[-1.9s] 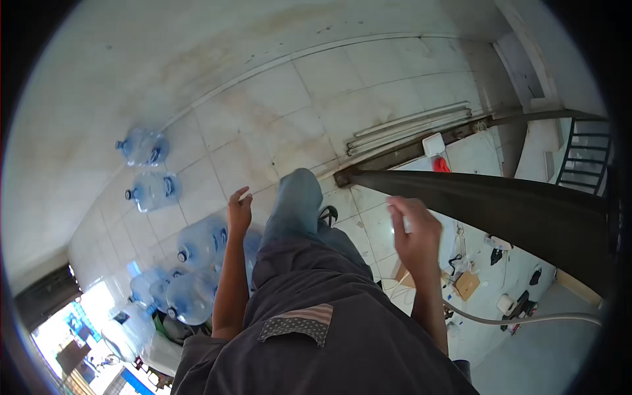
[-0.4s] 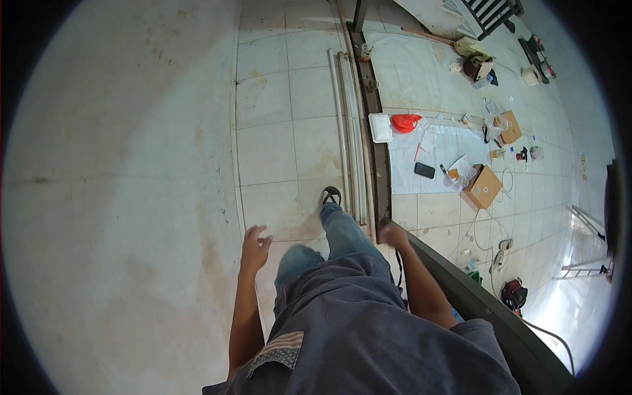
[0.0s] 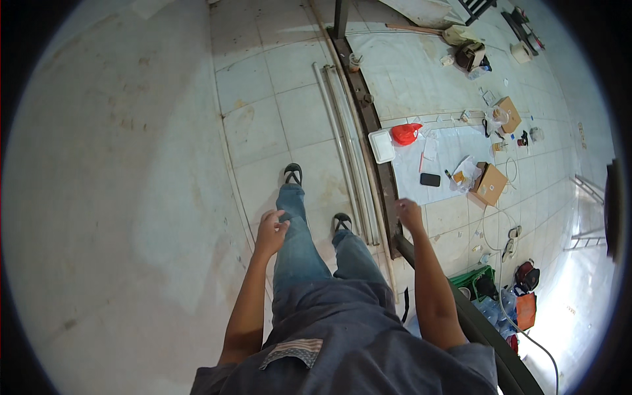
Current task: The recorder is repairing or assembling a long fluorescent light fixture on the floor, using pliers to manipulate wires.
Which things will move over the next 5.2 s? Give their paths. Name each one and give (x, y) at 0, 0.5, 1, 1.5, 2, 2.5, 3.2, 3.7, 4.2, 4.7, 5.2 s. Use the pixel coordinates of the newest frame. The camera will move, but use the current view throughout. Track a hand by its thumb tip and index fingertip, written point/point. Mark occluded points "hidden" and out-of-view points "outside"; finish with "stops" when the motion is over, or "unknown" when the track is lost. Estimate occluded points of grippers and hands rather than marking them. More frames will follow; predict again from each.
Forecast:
long white fixture cover with fluorescent tube: (350, 150) (350, 150) (350, 150) (349, 149) (345, 150) (339, 151) (334, 160) stops
left hand: (285, 222)/(281, 211) (314, 155)/(316, 141) (350, 130)/(353, 124) (348, 126)/(353, 122) (344, 128)/(348, 122) (333, 126)/(336, 123) (343, 125)/(342, 124) (345, 125)/(347, 126) (342, 128)/(344, 129) (343, 132)/(344, 133) (344, 134)/(345, 132)
right hand: (398, 203)/(397, 203) (373, 220)/(373, 221) (357, 180)/(366, 175) (362, 181)/(368, 176) (358, 182)/(363, 178) (350, 183)/(354, 179) (363, 172)/(363, 171) (363, 178)/(362, 177) (360, 174)/(359, 172) (357, 166)/(355, 167) (355, 167)/(357, 168)

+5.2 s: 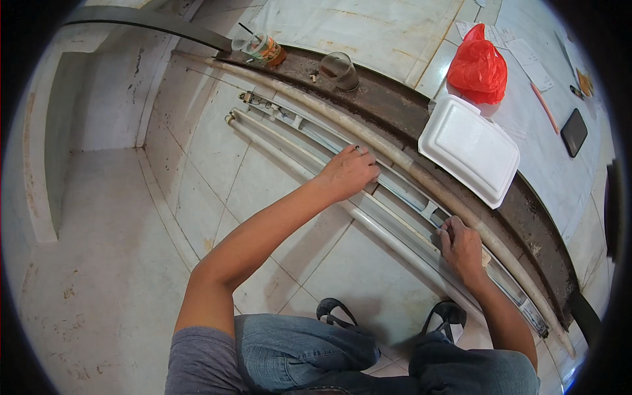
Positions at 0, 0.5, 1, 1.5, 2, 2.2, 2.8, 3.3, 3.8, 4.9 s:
long white light fixture base with ballast and wires: (415, 200) (439, 219) (429, 213) (434, 217) (437, 219) (436, 219) (439, 221) (440, 221) (442, 223) (441, 216)
left hand: (373, 180)/(372, 175) (371, 178)/(378, 174) (367, 175)/(365, 170) (376, 181)/(375, 176) (380, 187)/(383, 182) (384, 186)/(383, 183) (387, 176)/(384, 175) (386, 186)/(387, 185) (384, 188)/(384, 183) (396, 194)/(391, 184)
right hand: (443, 232)/(448, 229) (436, 230)/(440, 226) (488, 239)/(486, 235) (496, 281)/(493, 279) (499, 278)/(498, 278) (500, 279)/(500, 279) (498, 279)/(498, 278) (500, 287)/(501, 285) (505, 295)/(509, 297) (537, 323)/(537, 322)

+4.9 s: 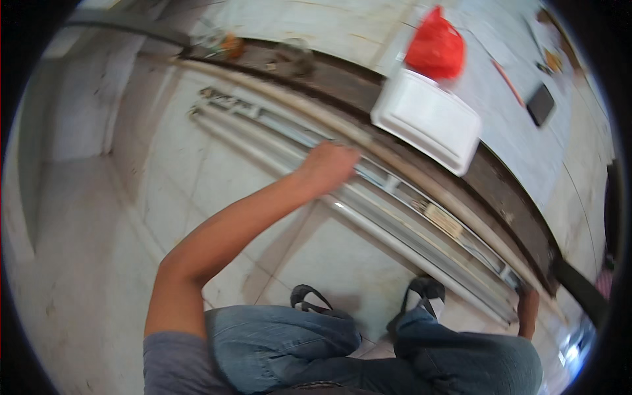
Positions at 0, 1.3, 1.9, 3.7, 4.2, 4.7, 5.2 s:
long white light fixture base with ballast and wires: (400, 192) (391, 189) (397, 193) (392, 190) (391, 189) (387, 180) (367, 176)
left hand: (349, 173)/(342, 164) (320, 162)/(316, 151) (326, 162)/(340, 143) (327, 166)/(331, 155) (319, 167)/(306, 157) (308, 133)/(287, 140) (302, 126)/(284, 127)
right hand: (519, 287)/(518, 286) (517, 277)/(518, 278) (509, 288)/(515, 294) (507, 284)/(511, 289) (509, 285)/(513, 284) (510, 288)/(516, 287) (423, 219)/(423, 210)

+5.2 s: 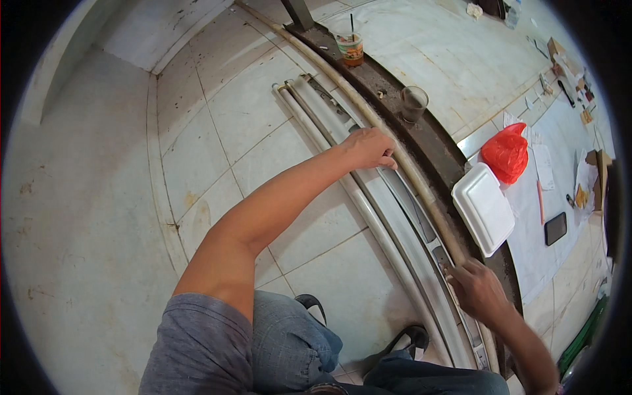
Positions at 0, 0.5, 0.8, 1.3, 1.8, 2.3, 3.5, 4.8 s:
long white light fixture base with ballast and wires: (425, 232) (434, 238) (431, 236) (415, 222) (409, 217) (407, 222) (401, 223) (400, 224)
left hand: (397, 165)/(380, 156) (378, 159)/(370, 151) (362, 127)/(363, 107) (359, 124)/(359, 105) (362, 121)/(361, 108) (369, 128)/(366, 114) (339, 120)/(340, 113) (337, 118)/(341, 112)
right hand: (456, 284)/(457, 277) (389, 168)/(390, 161) (387, 157)/(386, 160) (362, 130)/(369, 142) (366, 136)/(374, 143) (371, 151)/(376, 157) (377, 154)/(385, 158) (376, 157)/(384, 160)

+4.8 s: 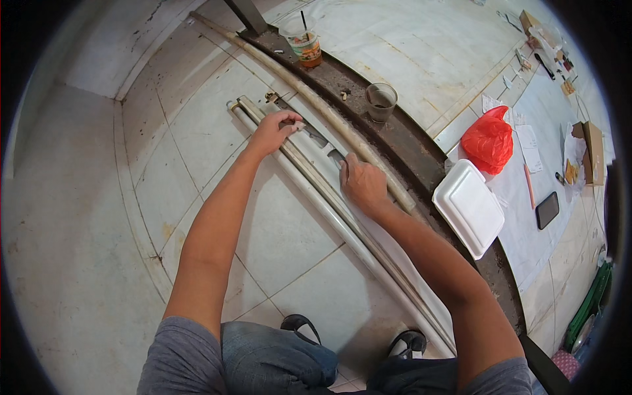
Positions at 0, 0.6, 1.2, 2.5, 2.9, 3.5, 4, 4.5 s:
left hand: (294, 128)/(297, 120) (294, 118)/(294, 120) (277, 143)/(279, 134) unknown
right hand: (341, 165)/(350, 166) (340, 164)/(350, 166) (344, 191)/(347, 182) unknown

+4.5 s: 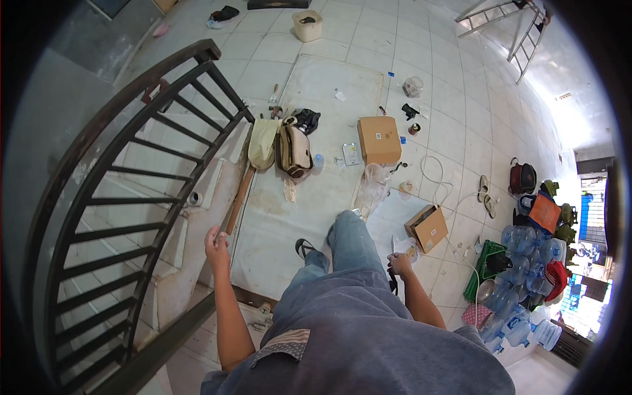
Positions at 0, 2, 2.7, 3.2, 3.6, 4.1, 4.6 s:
red and black handled pliers: hidden (280, 134) (292, 107) (259, 151) (250, 261) (253, 318) (259, 334)
right hand: (388, 255)/(387, 258) (283, 128)/(285, 131) (293, 113)/(293, 117) (264, 152)/(269, 160) (263, 260)/(265, 264) (252, 320)/(258, 321) (259, 336)/(264, 331)

